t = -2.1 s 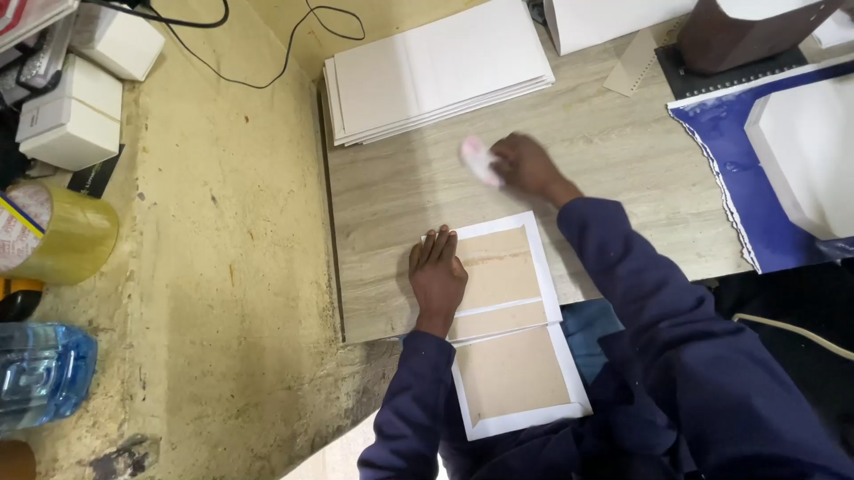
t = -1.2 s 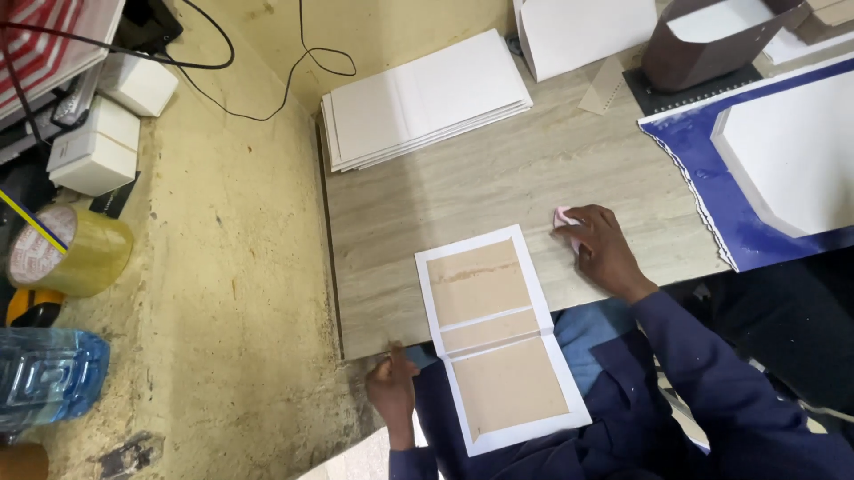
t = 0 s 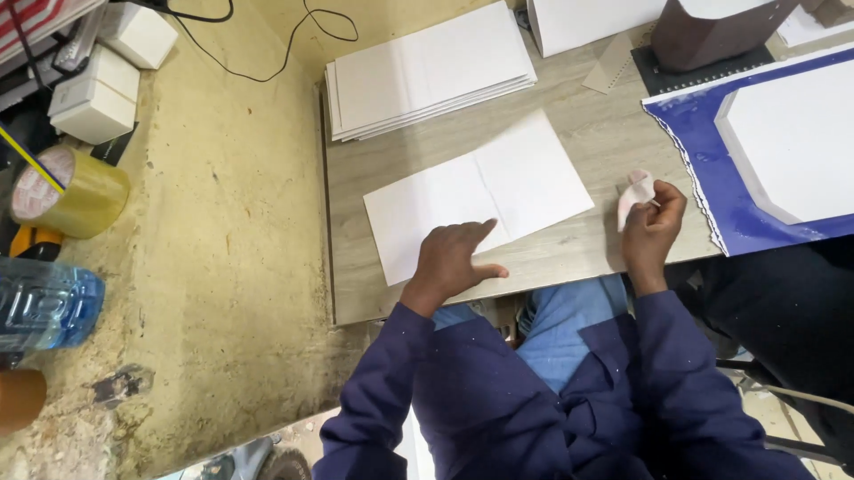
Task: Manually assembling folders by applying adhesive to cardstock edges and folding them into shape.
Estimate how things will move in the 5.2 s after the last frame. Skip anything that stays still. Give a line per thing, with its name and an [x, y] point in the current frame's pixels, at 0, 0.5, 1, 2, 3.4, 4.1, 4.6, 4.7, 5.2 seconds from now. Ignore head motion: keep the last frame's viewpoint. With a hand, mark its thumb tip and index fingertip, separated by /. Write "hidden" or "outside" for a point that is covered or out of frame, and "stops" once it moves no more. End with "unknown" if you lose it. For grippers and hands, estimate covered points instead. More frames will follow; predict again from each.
small pink and white cloth: [635, 196] [514, 221] hidden hidden hidden [490, 236] hidden hidden hidden
left hand: [508, 275]/[495, 221] [442, 214]/[419, 194] [443, 213]/[419, 191] [443, 214]/[420, 192] [443, 215]/[419, 195] [444, 216]/[420, 194] [435, 215]/[419, 197] [427, 213]/[404, 197] [419, 216]/[397, 199]
right hand: [645, 207]/[662, 183] [516, 237]/[511, 238] [484, 180]/[484, 187] [493, 196]/[491, 204] [472, 157]/[471, 160] [496, 246]/[491, 248] [453, 163]/[452, 169] [458, 165]/[456, 171] [455, 234]/[453, 239]

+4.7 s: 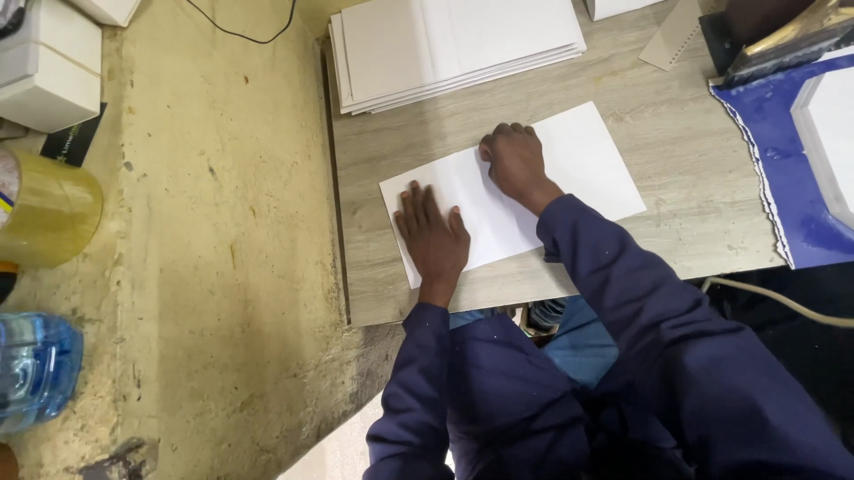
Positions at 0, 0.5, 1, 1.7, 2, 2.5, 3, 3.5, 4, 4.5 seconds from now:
left hand: [455, 209]/[429, 188] [448, 213]/[421, 191] [445, 213]/[421, 192] [444, 214]/[422, 193] [444, 215]/[422, 193] [444, 214]/[423, 193] [441, 215]/[423, 193] [440, 215]/[422, 193] [441, 215]/[423, 194] [431, 218]/[423, 196]
right hand: [491, 151]/[487, 158] [487, 234]/[484, 239] [466, 174]/[466, 180] [493, 172]/[496, 163] [573, 121]/[584, 113] [512, 154]/[516, 147] [592, 131]/[603, 117] [520, 144]/[527, 133] [537, 146]/[547, 137] [597, 162]/[612, 158]

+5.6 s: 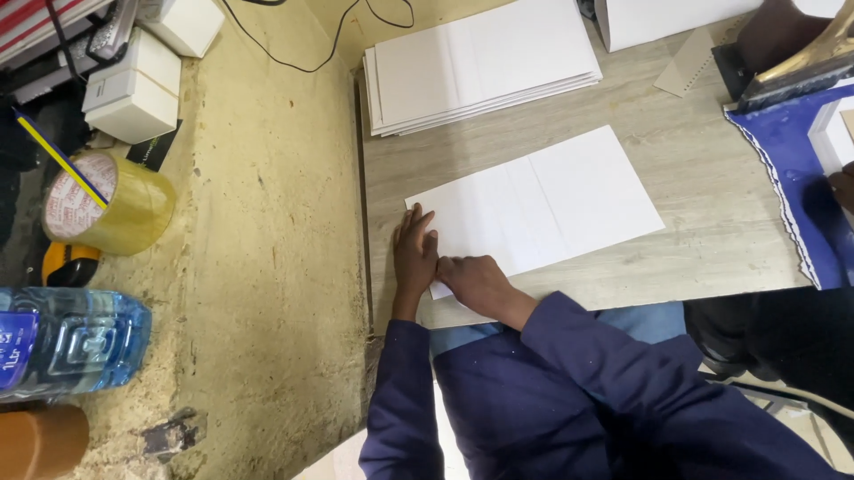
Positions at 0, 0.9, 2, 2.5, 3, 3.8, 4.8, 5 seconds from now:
left hand: [435, 231]/[432, 212] [443, 229]/[441, 217] [456, 235]/[437, 214] [457, 235]/[440, 213] [450, 234]/[441, 213] [437, 230]/[436, 214] stops
right hand: [443, 275]/[445, 270] [436, 285]/[444, 280] [508, 248]/[501, 241] [555, 145]/[556, 149] [514, 235]/[516, 224] [462, 207]/[471, 203] [530, 215]/[536, 204] [604, 145]/[623, 157]

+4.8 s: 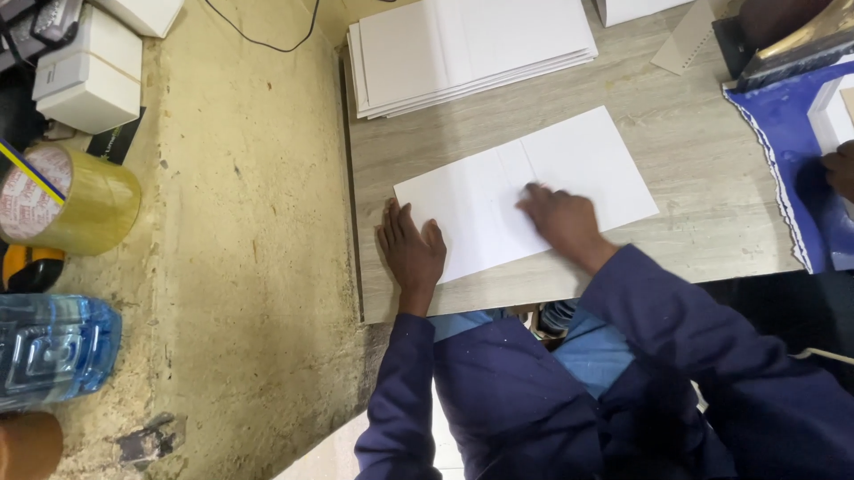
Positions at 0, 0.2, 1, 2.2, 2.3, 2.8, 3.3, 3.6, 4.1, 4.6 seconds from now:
white paper-covered cardboard folder: [523, 199] [523, 199] [523, 199] [551, 263] [556, 248] [498, 52] [471, 51] stops
small pink and white cloth: hidden hidden [487, 293] [393, 254] [396, 255] [392, 253] [395, 247] [395, 244] [407, 237] [409, 239]
white cardboard folder with unfolded flaps: [640, 8] [640, 8] [640, 8] [640, 8] [640, 8] [640, 8] [640, 8] [640, 8] [640, 8] outside
left hand: [431, 224]/[409, 206] [432, 222]/[410, 205] [480, 271]/[477, 255] [392, 255]/[380, 244] [395, 258]/[384, 248] [393, 256]/[382, 247] [394, 256]/[384, 247] stops
right hand: [525, 202]/[531, 190] [602, 127]/[622, 139] [486, 280]/[502, 286] [543, 337]/[516, 308] [556, 314]/[532, 281] [534, 56]/[524, 59] [524, 73]/[513, 87] [695, 19]/[682, 15] outside/[700, 14] outside

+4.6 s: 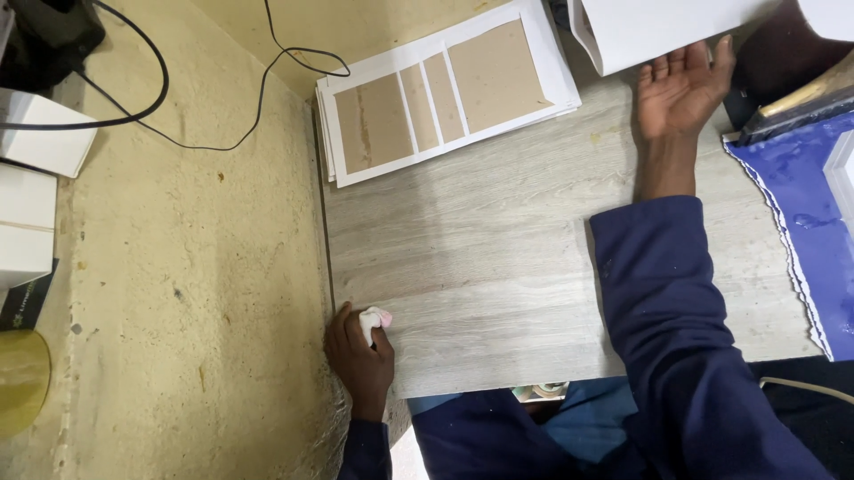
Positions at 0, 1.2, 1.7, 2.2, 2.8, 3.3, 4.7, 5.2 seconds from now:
small pink and white cloth: [375, 320] hidden [459, 200] stops
white cardboard folder with unfolded flaps: [667, 27] [534, 273] [434, 374] [468, 362] [475, 359] [480, 368] [513, 336] [512, 319]
left hand: [370, 325]/[363, 314] [386, 339]/[432, 291] [398, 421]/[366, 391] [429, 425]/[384, 385] [443, 423]/[425, 385] [440, 426]/[441, 393] [403, 431]/[373, 385] [377, 303]/[364, 289]
right hand: [726, 39]/[687, 35] [611, 309]/[587, 278] [489, 444]/[487, 390] [508, 423]/[486, 406] [504, 405]/[490, 398] [507, 412]/[503, 394] [655, 366]/[648, 302] [597, 224]/[590, 220]

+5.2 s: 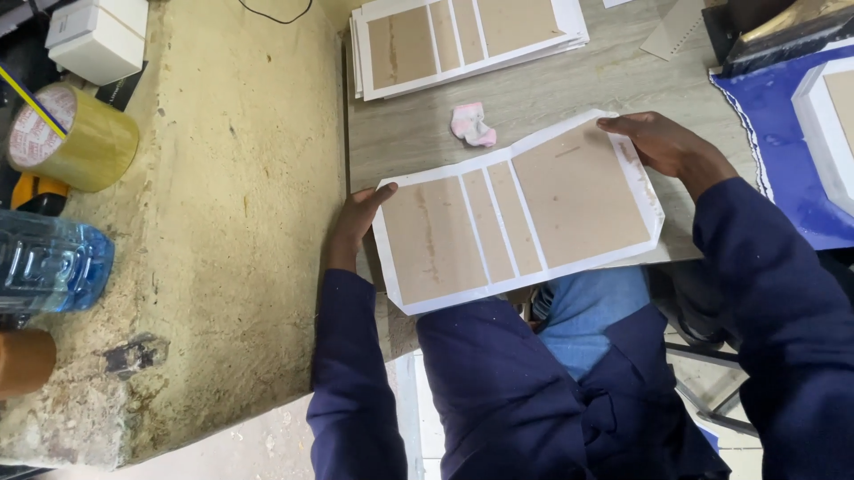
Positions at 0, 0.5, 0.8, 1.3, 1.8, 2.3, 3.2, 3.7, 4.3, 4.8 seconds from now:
white cardboard folder with unfolded flaps: [515, 216] [511, 233] [503, 224] stops
left hand: [397, 185]/[382, 190] [395, 215]/[399, 200] [393, 197]/[387, 190] [396, 198]/[394, 191] [469, 179]/[463, 173] [471, 178]/[472, 178] [474, 201]/[478, 177] [477, 200]/[481, 185] [480, 199]/[483, 176] [507, 198]/[509, 179]
right hand: [597, 123]/[591, 132] [583, 158]/[581, 157] [578, 145]/[575, 137] [483, 195]/[495, 156] [485, 198]/[492, 165] [482, 198]/[496, 175] [483, 194]/[499, 154] [502, 192]/[506, 177] [499, 191]/[524, 168] [515, 190]/[544, 145]

